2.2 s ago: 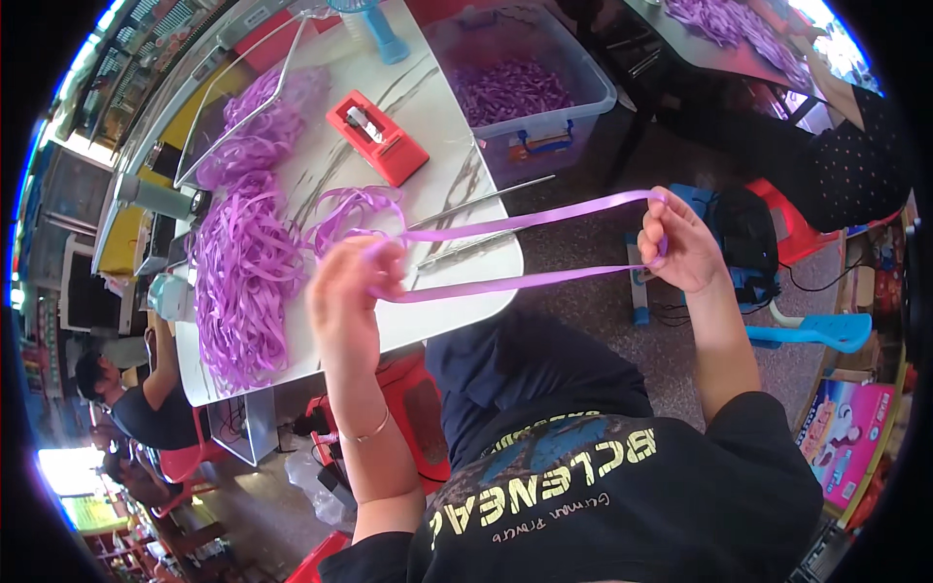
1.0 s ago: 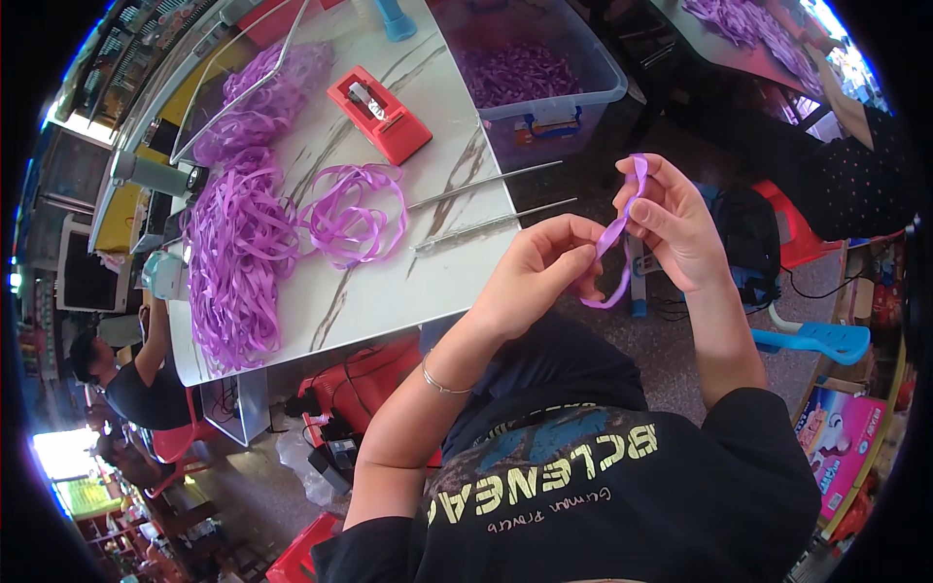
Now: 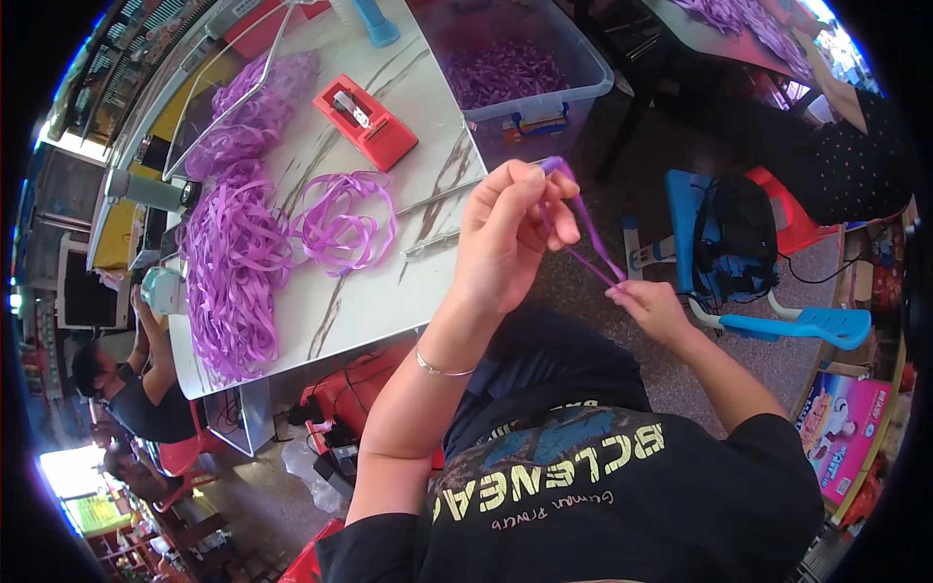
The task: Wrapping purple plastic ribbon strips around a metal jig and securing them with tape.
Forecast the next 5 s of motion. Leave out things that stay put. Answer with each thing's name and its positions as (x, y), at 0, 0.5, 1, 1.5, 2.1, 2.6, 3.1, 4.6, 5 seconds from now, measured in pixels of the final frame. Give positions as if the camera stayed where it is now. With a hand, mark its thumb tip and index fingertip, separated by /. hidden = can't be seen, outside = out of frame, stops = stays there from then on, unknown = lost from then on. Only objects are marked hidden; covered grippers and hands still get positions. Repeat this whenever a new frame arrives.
purple ribbon loop: (586, 226) (620, 236) (620, 211) (579, 224) (568, 251) (551, 242) (569, 243) (537, 181) (535, 202)
left hand: (531, 176)/(543, 198) (520, 254)/(525, 274) (504, 227)/(501, 225) (488, 203)/(491, 205) (496, 248)/(500, 245) (518, 254)/(519, 247) (545, 241)/(545, 248) (522, 164)/(517, 163) (520, 164)/(509, 165)
right hand: (619, 296)/(614, 290) (706, 213)/(703, 189) (699, 224)/(733, 179) (613, 361)/(606, 337) (559, 218)/(568, 291) (563, 245)/(564, 267) (589, 237)/(579, 263) (545, 188)/(537, 189) (548, 235)/(538, 238)

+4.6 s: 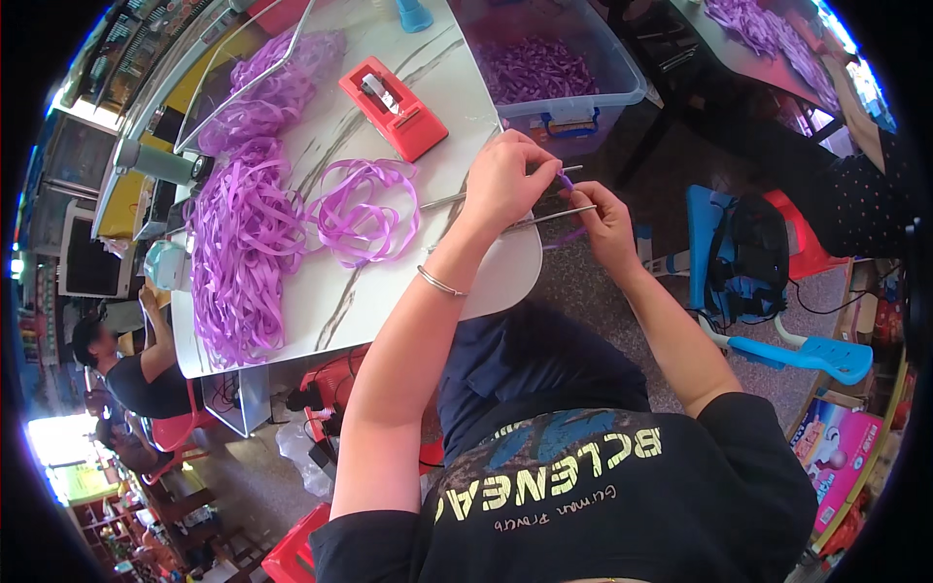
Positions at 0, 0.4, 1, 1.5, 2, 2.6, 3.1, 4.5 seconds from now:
purple ribbon loop: (567, 187) (563, 207) (584, 291) (593, 305) (536, 107) (561, 213) (551, 164) (556, 195)
left hand: (554, 167)/(549, 166) (551, 167)/(539, 167) (542, 163)/(528, 167) (543, 160)/(535, 160) (541, 179)/(542, 179) (533, 173)/(540, 170) (529, 168)/(538, 169) (555, 230)/(569, 236)
right hand: (574, 194)/(565, 195) (573, 243)/(562, 244) (608, 429)/(602, 418) (635, 445)/(614, 434) outside/(484, 1) (580, 286)/(569, 294) (551, 106)/(537, 119) (562, 226)/(566, 231)

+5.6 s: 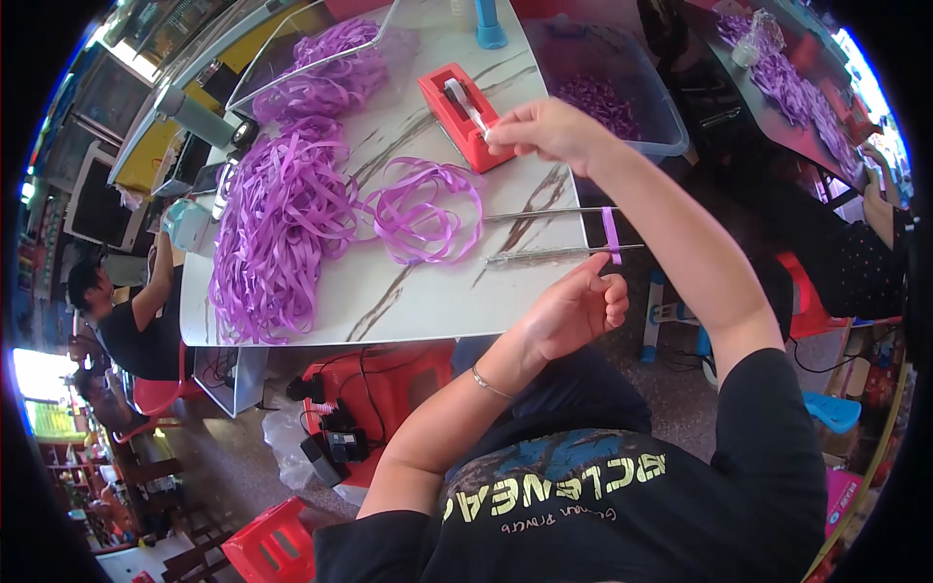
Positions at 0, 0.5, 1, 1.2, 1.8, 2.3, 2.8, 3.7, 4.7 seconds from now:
left hand: (608, 281)/(608, 268) (607, 280)/(609, 263) (609, 277)/(612, 265) (609, 275)/(613, 265) (608, 276)/(619, 265) (607, 275)/(618, 262) (609, 278)/(621, 262) (610, 280)/(622, 259) (417, 258)/(411, 248)
right hand: (486, 136)/(492, 142) (510, 143)/(520, 141) (610, 228)/(622, 223) (610, 229)/(626, 219) (610, 222)/(596, 233) (615, 223)/(604, 231) (614, 227)/(606, 240) (609, 230)/(616, 241) (622, 218)/(607, 222)

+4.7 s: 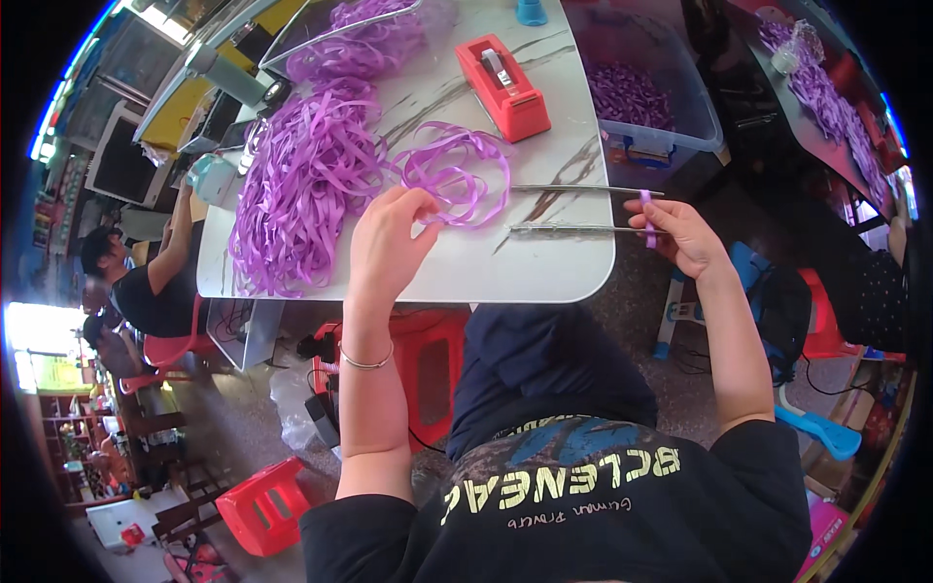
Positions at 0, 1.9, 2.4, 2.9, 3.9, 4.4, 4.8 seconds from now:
purple ribbon loop: (449, 187) (648, 275) (649, 276) (662, 292) (674, 258) (682, 277) (653, 287)
left hand: (438, 223)/(433, 212) (627, 281)/(632, 246) (625, 290)/(637, 267) (653, 254)/(656, 267) (575, 222)/(574, 242) (601, 262)/(601, 283) (639, 262)/(633, 284)
right hand: (647, 203)/(632, 207) (671, 265)/(664, 255) (671, 257)/(669, 248) (705, 238)/(694, 240) (760, 281)/(764, 268) (761, 281)/(770, 257) (694, 285)/(691, 252)

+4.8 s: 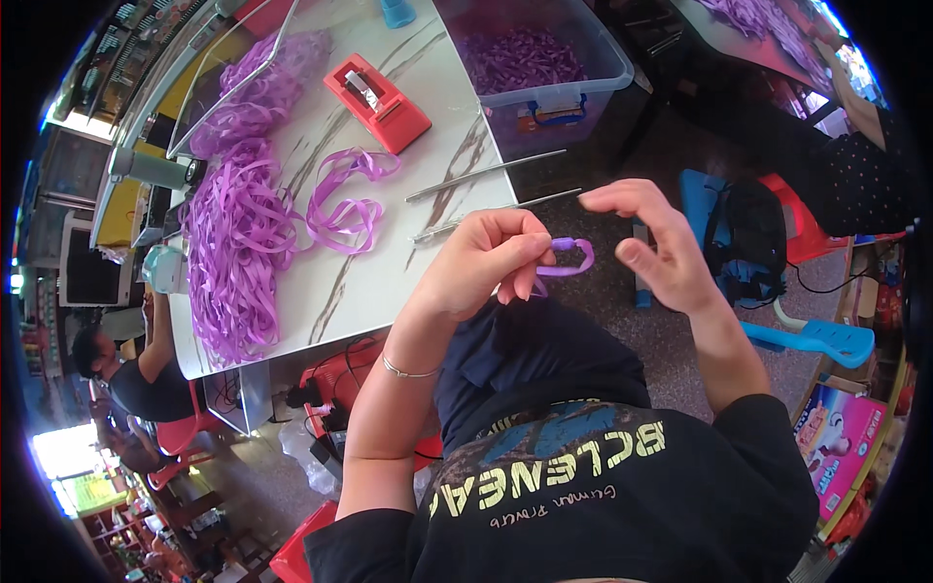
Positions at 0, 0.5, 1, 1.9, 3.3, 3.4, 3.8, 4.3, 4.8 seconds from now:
purple ribbon loop: (569, 257) (586, 259) (596, 249) (552, 169) (572, 288) (574, 285) (579, 293) (569, 108) (548, 164)
left hand: (544, 236)/(547, 260) (574, 245)/(568, 261) (585, 227)/(582, 239) (539, 152)/(532, 150) (534, 145)/(520, 153) (533, 145)/(519, 153) (531, 145)/(524, 148) (530, 154)/(524, 159) (522, 161)/(530, 158)
right hand: (615, 242)/(605, 206) (601, 238)/(590, 266) (621, 228)/(619, 251) (562, 178)/(554, 188) (602, 414)/(591, 410) (604, 419)/(594, 412) (614, 428)/(599, 418) outside/(553, 5) (518, 110)/(513, 129)

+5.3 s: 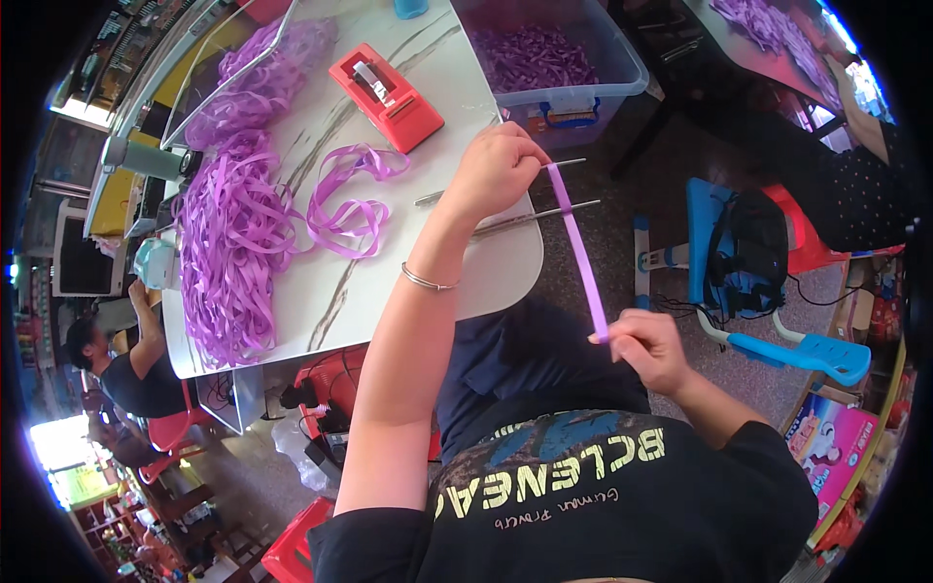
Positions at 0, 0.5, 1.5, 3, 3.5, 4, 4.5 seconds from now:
purple ribbon loop: (577, 245) (553, 168) (558, 190) (560, 196) (569, 223) (558, 197) (563, 202)
left hand: (526, 161)/(540, 162) (527, 159)/(539, 157) (539, 224)/(561, 213) (560, 251)/(575, 211) (560, 249)/(572, 220) stops
right hand: (614, 334)/(596, 330) (545, 111)/(534, 127) (569, 219)/(564, 225) (389, 89)/(401, 94) (410, 120)/(425, 125) (538, 167)/(548, 170) (562, 184)/(566, 184)

